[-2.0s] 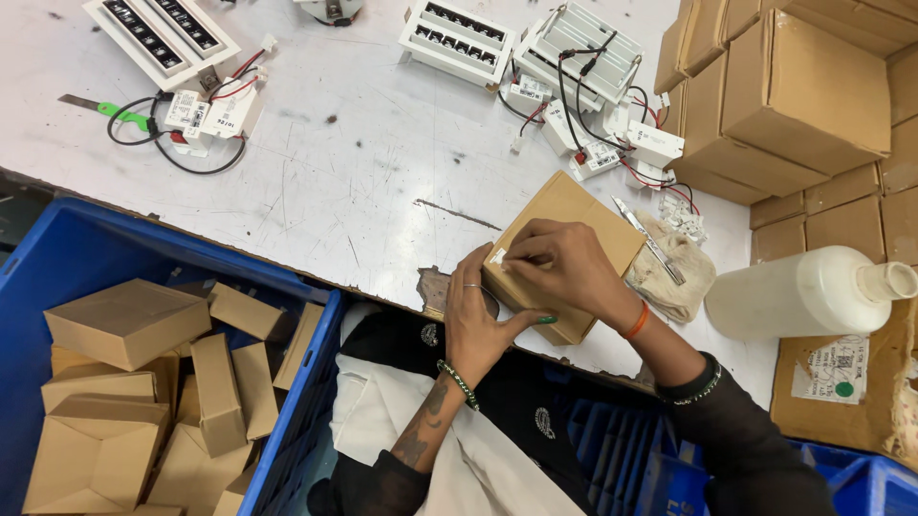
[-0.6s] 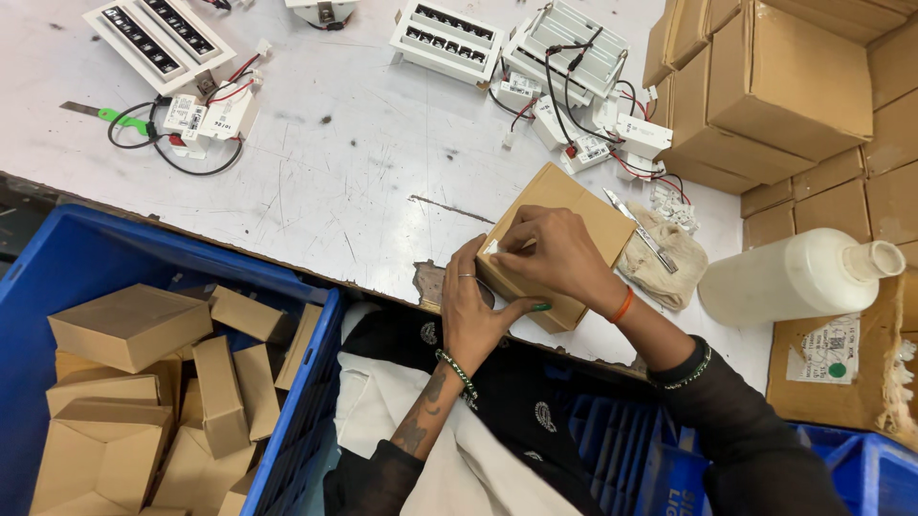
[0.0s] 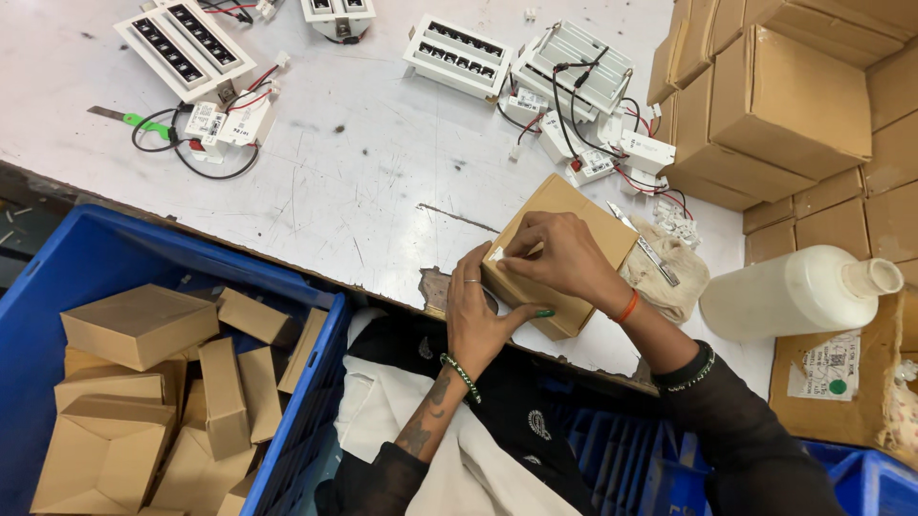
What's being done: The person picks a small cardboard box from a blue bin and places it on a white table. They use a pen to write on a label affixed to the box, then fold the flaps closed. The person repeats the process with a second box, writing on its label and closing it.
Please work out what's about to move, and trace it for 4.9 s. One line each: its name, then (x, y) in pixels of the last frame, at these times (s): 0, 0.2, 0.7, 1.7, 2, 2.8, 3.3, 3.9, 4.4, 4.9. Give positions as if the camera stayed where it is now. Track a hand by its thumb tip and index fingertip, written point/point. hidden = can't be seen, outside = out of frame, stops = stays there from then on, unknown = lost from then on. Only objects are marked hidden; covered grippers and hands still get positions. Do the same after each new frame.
left hand: (546, 311)/(486, 245) (548, 313)/(488, 248) (529, 311)/(495, 270) (430, 325)/(426, 314) (453, 338)/(443, 328) (566, 319)/(485, 250) (580, 310)/(490, 246) (574, 313)/(489, 246) stops
right hand: (508, 263)/(515, 255) (508, 265)/(515, 259) (519, 269)/(519, 257) (526, 269)/(525, 256) (522, 261)/(520, 251) (521, 267)/(512, 257) (516, 261)/(525, 255) (524, 254)/(520, 241) (519, 266)/(516, 255) (519, 252)/(503, 243)

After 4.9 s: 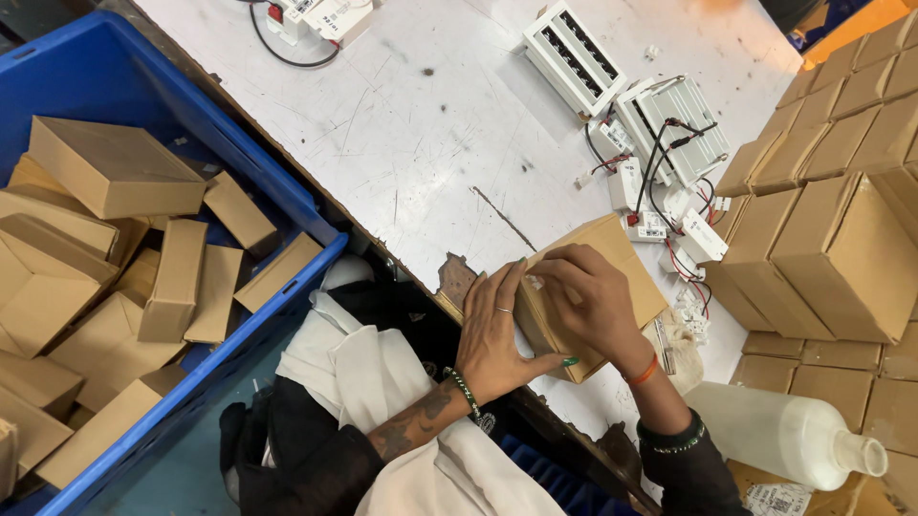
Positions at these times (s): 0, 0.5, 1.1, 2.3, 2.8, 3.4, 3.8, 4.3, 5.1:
small white sticker label: (536, 279) (536, 279) (536, 279) (536, 279) (536, 279) (533, 282) (537, 284) (550, 285) (566, 298)
left hand: (567, 360)/(518, 259) (565, 359)/(515, 260) (553, 333)/(514, 258) stops
right hand: (548, 282)/(539, 268) (549, 281)/(532, 276) (544, 286)/(530, 269) (543, 277)/(541, 265) (550, 272)/(559, 272) (538, 274)/(539, 264) (543, 280)/(543, 273) (569, 284)/(563, 282) (604, 260)/(606, 254)

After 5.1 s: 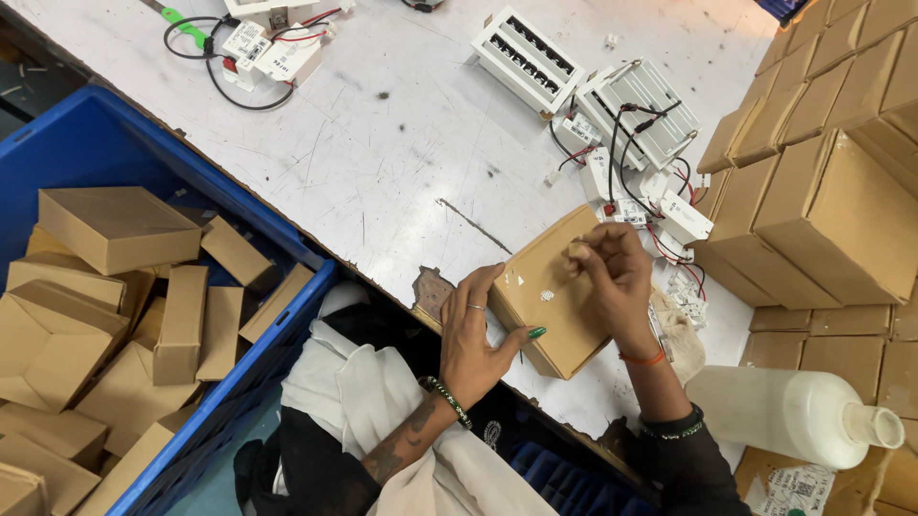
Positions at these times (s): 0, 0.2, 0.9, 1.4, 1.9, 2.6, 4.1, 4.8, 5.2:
small white sticker label: (546, 295) (546, 295) hidden hidden hidden (548, 268) (538, 261) (345, 297) (203, 323)
left hand: (537, 331)/(498, 265) (537, 331)/(498, 265) (535, 331)/(498, 265) (539, 332)/(500, 266) (540, 330)/(501, 263) (537, 331)/(499, 263) (489, 272)/(486, 276) (414, 290)/(417, 282) (160, 335)/(82, 334)
right hand: (581, 252)/(581, 246) (563, 276)/(541, 271) (538, 285)/(526, 280) (532, 284)/(527, 273) (532, 293)/(526, 274) (542, 283)/(538, 268) (531, 220)/(546, 224) (519, 285)/(511, 273) (240, 375)/(173, 329)

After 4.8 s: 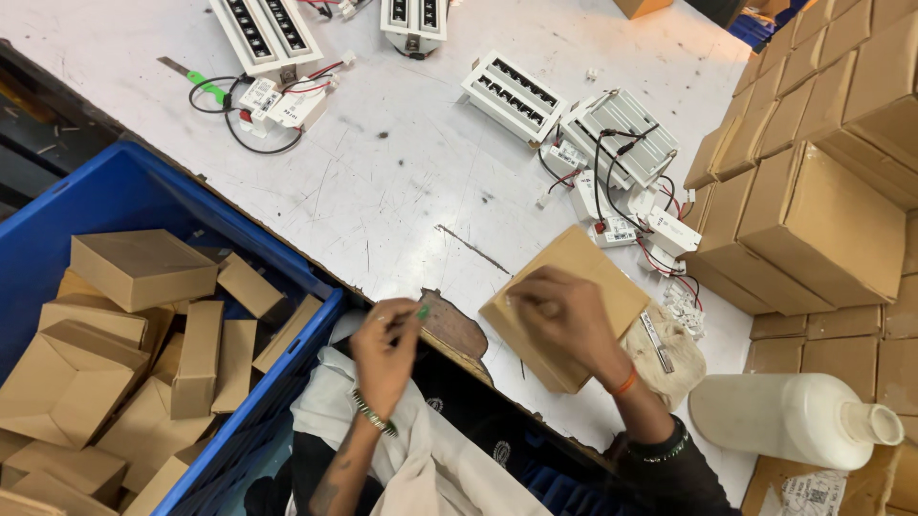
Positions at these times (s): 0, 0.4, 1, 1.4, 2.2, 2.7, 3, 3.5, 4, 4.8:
small brown cardboard box: (564, 305) (564, 305) (564, 305) (564, 305) (561, 304) (558, 304) (559, 305) (555, 306) (548, 305) (429, 228)
small white sticker label: (351, 319) (220, 349) hidden hidden hidden hidden hidden hidden hidden hidden
left hand: (417, 313)/(419, 305) (179, 366)/(107, 367) (316, 356)/(317, 347) (172, 369)/(158, 362) (477, 321)/(485, 299) (473, 322)/(483, 299) (478, 319)/(486, 299) (480, 317)/(485, 298) (521, 360)/(502, 310) (434, 299)/(428, 281)
right hand: (516, 303)/(508, 291) (253, 399)/(193, 354) (364, 356)/(340, 346) (519, 330)/(507, 309) (503, 309)/(499, 301) (506, 311)/(502, 306) (503, 311)/(501, 302) (502, 321)/(503, 306) (602, 280)/(599, 293) (617, 250)/(611, 251)

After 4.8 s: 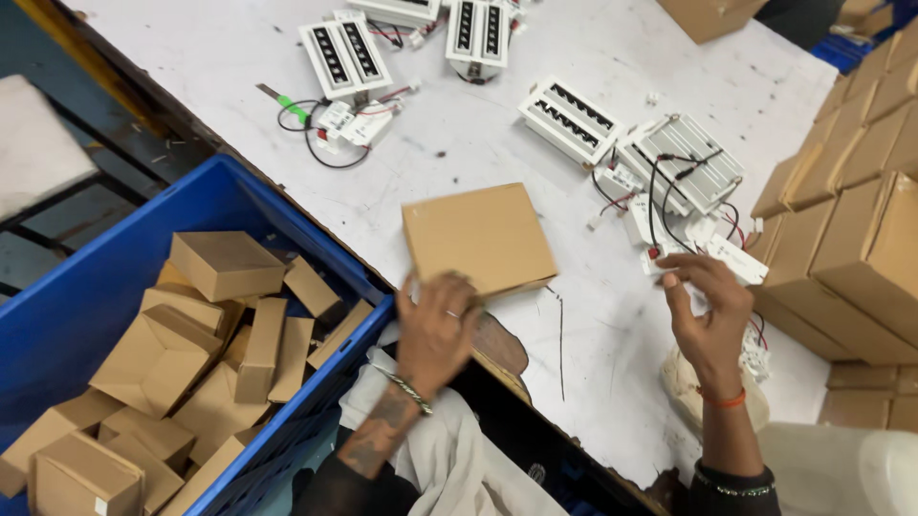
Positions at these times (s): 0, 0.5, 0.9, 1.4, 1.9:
small brown cardboard box: (478, 244) (454, 232) (469, 255) (508, 142) (639, 73)
left hand: (478, 313)/(473, 295) (421, 219)/(371, 181) (430, 285)/(375, 237) (472, 165)/(412, 135) (604, 55)/(560, 32)
right hand: (671, 278)/(665, 278) (527, 313)/(538, 254) (523, 316)/(535, 252) (507, 331)/(506, 294) (506, 330)/(505, 293)

